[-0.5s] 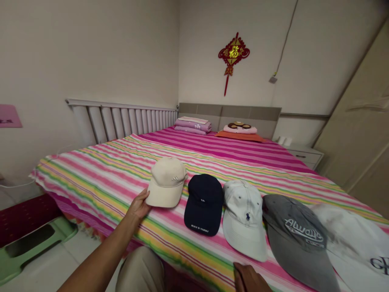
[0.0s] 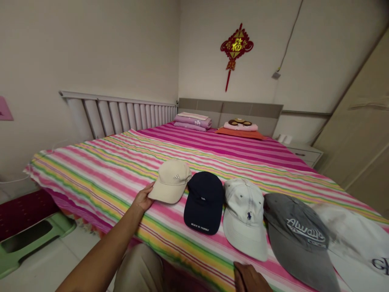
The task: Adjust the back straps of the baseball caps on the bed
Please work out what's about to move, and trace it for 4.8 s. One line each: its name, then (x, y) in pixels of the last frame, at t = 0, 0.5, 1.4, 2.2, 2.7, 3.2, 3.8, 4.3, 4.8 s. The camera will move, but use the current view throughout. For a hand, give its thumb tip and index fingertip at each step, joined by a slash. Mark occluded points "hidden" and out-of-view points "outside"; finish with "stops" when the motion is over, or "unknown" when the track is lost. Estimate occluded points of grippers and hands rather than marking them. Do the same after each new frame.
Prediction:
left hand: (155, 189)/(156, 180) (149, 191)/(152, 183) (181, 208)/(181, 218) (196, 223)/(191, 225) (198, 223)/(194, 224) (199, 221)/(194, 225) (160, 210)/(159, 212) (164, 208)/(162, 202) (166, 209)/(165, 204)

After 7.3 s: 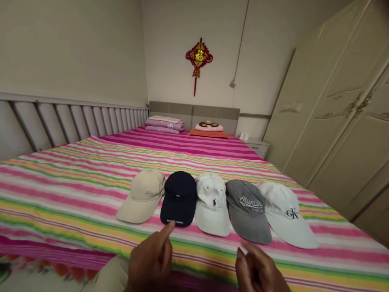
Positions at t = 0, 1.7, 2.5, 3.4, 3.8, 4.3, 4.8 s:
beige baseball cap: (143, 195) (142, 195) (193, 262) outside outside outside outside
left hand: (165, 237)/(173, 223) (133, 218)/(130, 209) (164, 274)/(174, 274) (178, 268)/(184, 260) (190, 281)/(192, 264) (196, 277)/(196, 274) (188, 260)/(181, 262)

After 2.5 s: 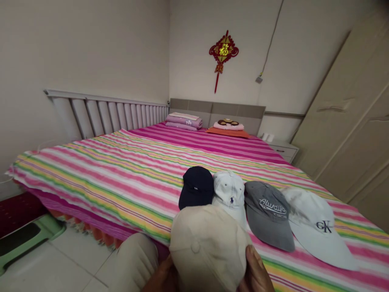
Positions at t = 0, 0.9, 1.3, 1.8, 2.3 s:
beige baseball cap: (209, 247) (215, 288) outside outside outside
left hand: (181, 253)/(190, 256) (197, 248)/(201, 244) (208, 261)/(210, 248) (213, 260)/(213, 258) (207, 243)/(199, 245)
right hand: (246, 243)/(232, 232) (239, 259)/(234, 269) (230, 260)/(229, 272) (226, 260)/(228, 273) (239, 246)/(245, 264)

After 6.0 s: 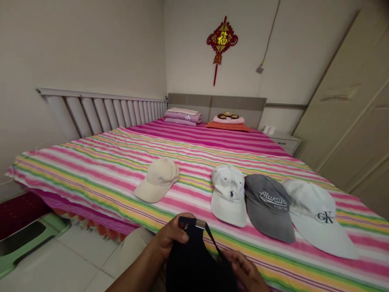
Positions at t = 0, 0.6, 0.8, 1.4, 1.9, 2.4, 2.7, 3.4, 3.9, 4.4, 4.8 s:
navy baseball cap: (198, 260) (205, 276) (205, 275) (208, 279) (215, 269) (208, 245) (175, 192) (159, 175) (156, 179) stops
left hand: (186, 240)/(192, 226) (206, 245)/(209, 234) (211, 246)/(210, 240) (203, 226)/(201, 232) (193, 247)/(199, 245) (164, 251)/(172, 232) (145, 200)/(146, 184) (143, 182)/(144, 178) (136, 188)/(135, 186) (155, 203)/(151, 190) (177, 229)/(179, 219)
right hand: (230, 261)/(221, 255) (222, 240)/(224, 255) (221, 240)/(225, 255) (239, 231)/(242, 246) (229, 250)/(227, 237) (250, 222)/(244, 211) (251, 235)/(243, 233) (244, 238)/(243, 241) (245, 239)/(243, 242) (246, 228)/(247, 230) (229, 218)/(233, 218)

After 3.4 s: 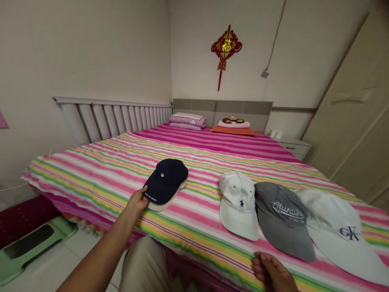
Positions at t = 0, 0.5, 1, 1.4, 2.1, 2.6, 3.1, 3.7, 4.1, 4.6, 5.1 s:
white cap with polo logo: (238, 204) (238, 204) (238, 204) (234, 203) (229, 273) outside outside outside outside outside (234, 270)
left hand: (149, 188)/(150, 184) (143, 194)/(141, 192) (161, 210)/(157, 196) (185, 239)/(187, 228) (202, 224)/(202, 216) (224, 256)/(223, 248) (227, 263)/(225, 253) (221, 250)/(219, 249) (213, 231)/(210, 239) (208, 250)/(211, 256) (187, 279)/(192, 267)
right hand: (257, 253)/(255, 255) (259, 254)/(256, 257) (259, 241)/(260, 243) (240, 229)/(243, 229) unknown

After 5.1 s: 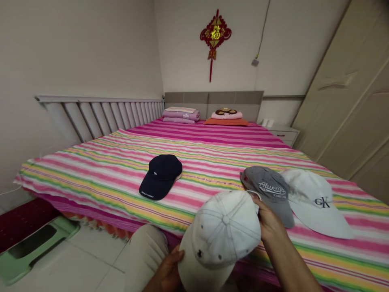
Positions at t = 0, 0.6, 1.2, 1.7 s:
white cap with polo logo: (220, 235) (175, 163) (160, 167) (158, 172)
left hand: (185, 253)/(189, 243) (151, 166)/(155, 158) (142, 177)/(145, 171) (140, 183)/(141, 178)
right hand: (246, 195)/(251, 195) (252, 215)/(255, 214) stops

